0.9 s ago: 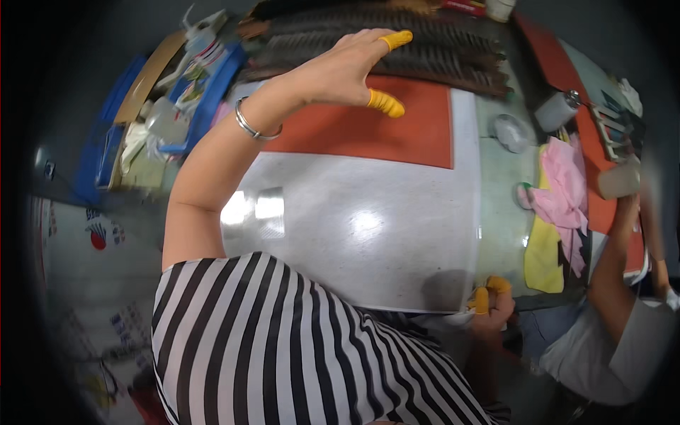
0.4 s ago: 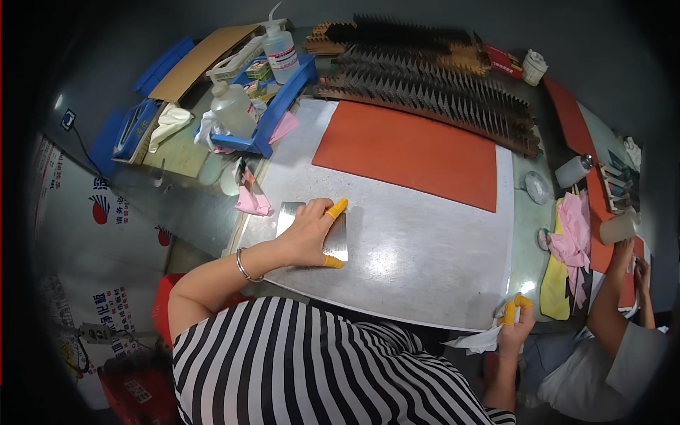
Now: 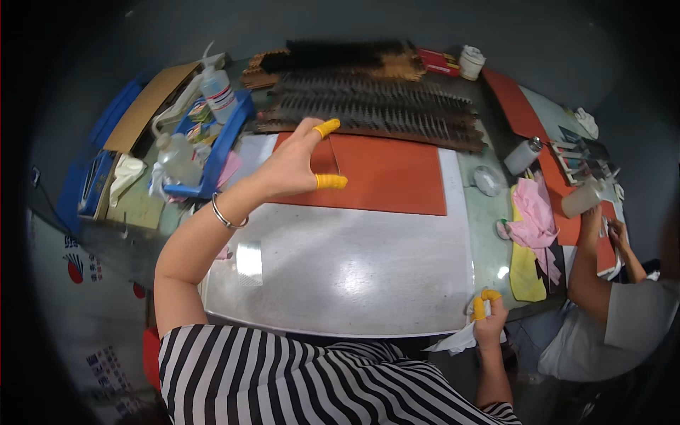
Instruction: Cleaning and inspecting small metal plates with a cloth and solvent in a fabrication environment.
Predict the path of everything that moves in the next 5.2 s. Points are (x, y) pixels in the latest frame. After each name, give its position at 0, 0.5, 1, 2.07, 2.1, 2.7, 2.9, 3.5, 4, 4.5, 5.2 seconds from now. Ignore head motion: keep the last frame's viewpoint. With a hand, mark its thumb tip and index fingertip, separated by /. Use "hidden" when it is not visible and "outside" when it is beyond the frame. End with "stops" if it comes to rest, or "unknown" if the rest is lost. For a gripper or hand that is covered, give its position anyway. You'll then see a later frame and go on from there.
shiny metal plate: (325, 157) (470, 124) hidden hidden hidden hidden hidden hidden hidden hidden hidden
shiny metal plate: (250, 262) hidden hidden (256, 273) (257, 272) (428, 113) (432, 116) hidden hidden hidden hidden
left hand: (342, 183)/(334, 126) (468, 144)/(468, 109) (453, 125)/(449, 79) (258, 293)/(258, 246) (258, 292)/(261, 245) (438, 134)/(433, 89) (441, 137)/(438, 98) (432, 144)/(433, 105) (422, 135)/(429, 110) (413, 131)/(420, 110) (401, 130)/(408, 105)
right hand: (476, 300)/(480, 299) (464, 312)/(471, 307) (468, 311)/(474, 306) (490, 292)/(492, 291) (490, 292)/(491, 292) (467, 305)/(473, 303) (465, 307)/(474, 302) (464, 311)/(472, 305) (467, 309)/(474, 304) stops

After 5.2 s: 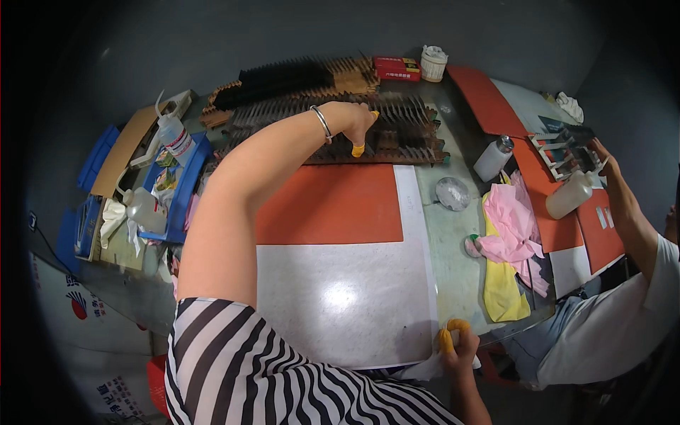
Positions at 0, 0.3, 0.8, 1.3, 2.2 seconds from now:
stack of dark metal plates: (368, 135) (299, 167) (239, 223) (237, 264) (316, 259)
white wiping cloth: (427, 369) (430, 363) (385, 288) (410, 343) (407, 353)
left hand: (355, 150)/(363, 121) (293, 197)/(300, 134) (243, 242)/(229, 205) (245, 289)/(223, 235) (319, 288)/(315, 224)
right hand: (440, 332)/(447, 327) (448, 316)/(446, 313) (406, 219)/(402, 220) (429, 279)/(426, 277) (423, 302)/(421, 295)

